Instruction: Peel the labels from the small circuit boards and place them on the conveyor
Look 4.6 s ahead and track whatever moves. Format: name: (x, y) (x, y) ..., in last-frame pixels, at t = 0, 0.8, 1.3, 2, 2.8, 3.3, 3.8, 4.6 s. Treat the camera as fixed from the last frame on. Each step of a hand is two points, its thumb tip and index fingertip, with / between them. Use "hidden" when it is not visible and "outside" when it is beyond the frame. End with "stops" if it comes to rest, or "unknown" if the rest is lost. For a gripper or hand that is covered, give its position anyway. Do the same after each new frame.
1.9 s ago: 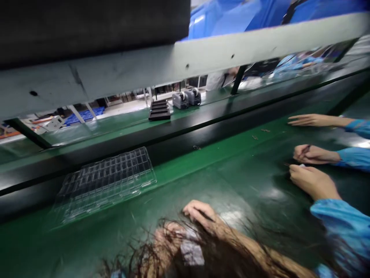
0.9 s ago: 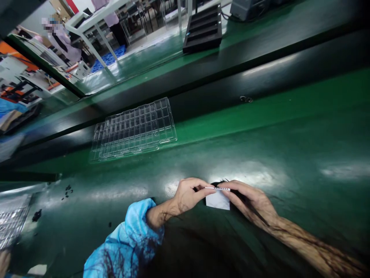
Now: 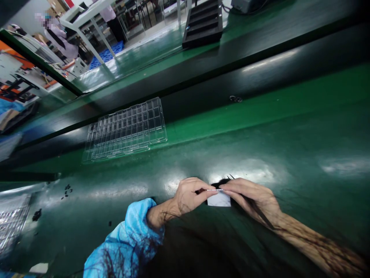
white label sheet: (219, 198) (221, 200) (219, 198) (218, 203) (218, 204) (217, 205) (213, 197) (245, 132)
black tweezers: (252, 204) (254, 206) (255, 203) (257, 194) (256, 195) (256, 193) (278, 167) outside
left hand: (218, 193)/(215, 192) (219, 196)/(219, 193) (213, 190)/(216, 186) (215, 194)/(219, 194) (216, 193)/(221, 195) (214, 194)/(219, 195) (212, 188)/(212, 186) (260, 115)/(253, 124)
right hand: (226, 189)/(219, 190) (226, 192)/(221, 193) (226, 189)/(220, 187) (230, 192)/(240, 197) (228, 191)/(239, 198) (228, 191)/(240, 197) (257, 167)/(266, 172) (337, 151)/(340, 160)

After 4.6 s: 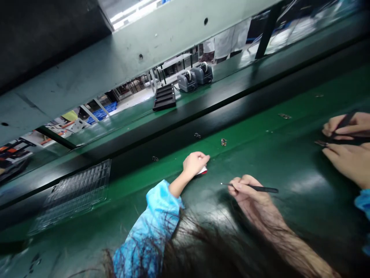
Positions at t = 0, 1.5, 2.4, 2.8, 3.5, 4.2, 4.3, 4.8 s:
white label sheet: (202, 170) hidden hidden (157, 253) (156, 251) (156, 253) (157, 253) (163, 254)
black tweezers: (251, 188) (227, 227) (213, 237) stops
small circuit board with wire: (224, 142) (179, 234) (176, 229) (174, 227) (172, 223) (174, 223) (174, 223) (173, 226)
left hand: (207, 157)/(206, 163) (194, 246)/(191, 230) unknown
right hand: (233, 183)/(242, 188) (208, 227)/(220, 227) (194, 238)/(201, 243) (193, 237)/(200, 242) (195, 239)/(201, 244) (194, 238)/(200, 244) (193, 238)/(199, 245) (197, 236)/(197, 237)

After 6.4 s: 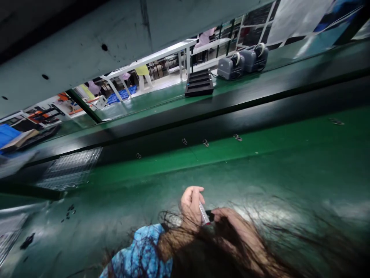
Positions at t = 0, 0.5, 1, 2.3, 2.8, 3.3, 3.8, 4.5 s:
white label sheet: (204, 215) (231, 221) (234, 227) (233, 231) (233, 230) (233, 230) (234, 228) (233, 227)
black tweezers: (223, 221) (264, 228) (277, 225) (262, 225) (270, 228) (269, 227) (261, 220) (268, 225)
left hand: (196, 188)/(203, 192) (224, 219)/(220, 207) (224, 220)/(227, 219) (229, 222)/(233, 225) (231, 223)/(234, 225) (231, 221)/(234, 225) (229, 222)/(230, 220) (232, 226)/(232, 221)
right hand: (215, 238)/(212, 217) (235, 213)/(233, 216) (256, 219)/(257, 216) (239, 218)/(248, 230) (241, 226)/(248, 232) (244, 228)/(252, 231) (243, 214)/(250, 225) (239, 223)/(249, 226)

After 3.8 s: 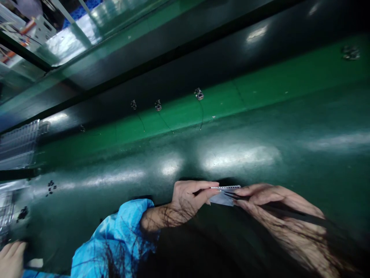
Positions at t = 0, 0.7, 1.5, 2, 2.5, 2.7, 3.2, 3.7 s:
white label sheet: (224, 195) (224, 195) (225, 195) (212, 184) (219, 141) (254, 110) (241, 96) hidden
black tweezers: (275, 209) (275, 204) (277, 202) (304, 182) outside outside outside (316, 209)
small circuit board with wire: (350, 53) (350, 53) (350, 53) (350, 53) (350, 53) (350, 53) (231, 82) (210, 188)
left hand: (219, 190)/(221, 187) (222, 194)/(222, 188) (222, 193)/(223, 189) (205, 176)/(206, 171) (232, 121)/(227, 134) (269, 90)/(255, 98) (255, 80)/(244, 83) (215, 209)/(216, 199)
right hand: (250, 202)/(252, 207) (235, 198)/(247, 201) (237, 198)/(251, 201) (264, 179)/(273, 185) (338, 158)/(334, 162) (368, 148)/(358, 152) outside (257, 201)/(269, 205)

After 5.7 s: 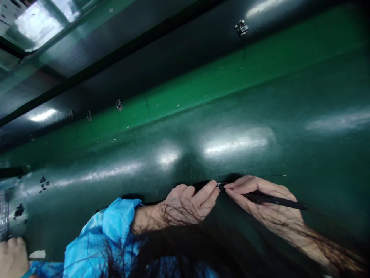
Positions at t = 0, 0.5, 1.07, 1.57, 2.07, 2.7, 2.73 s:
white label sheet: hidden hidden (194, 203) (189, 190) (200, 189) (213, 182) (214, 183)
black tweezers: hidden hidden (256, 207) (222, 125) (205, 94) (252, 185) (253, 186)
small circuit board with wire: hidden hidden (216, 187) (196, 122) (157, 68) stops

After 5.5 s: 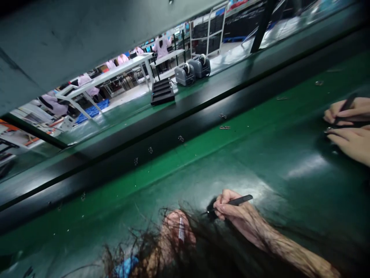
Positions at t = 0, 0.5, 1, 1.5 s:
white label sheet: hidden (187, 185) (206, 141) (202, 156)
black tweezers: (233, 203) (248, 188) (255, 182) (265, 182)
small circuit board with wire: (225, 127) (225, 127) (217, 130) (212, 141)
right hand: (220, 209)/(225, 207) (231, 187)/(238, 191) (239, 180)/(244, 185) (246, 186)/(251, 187)

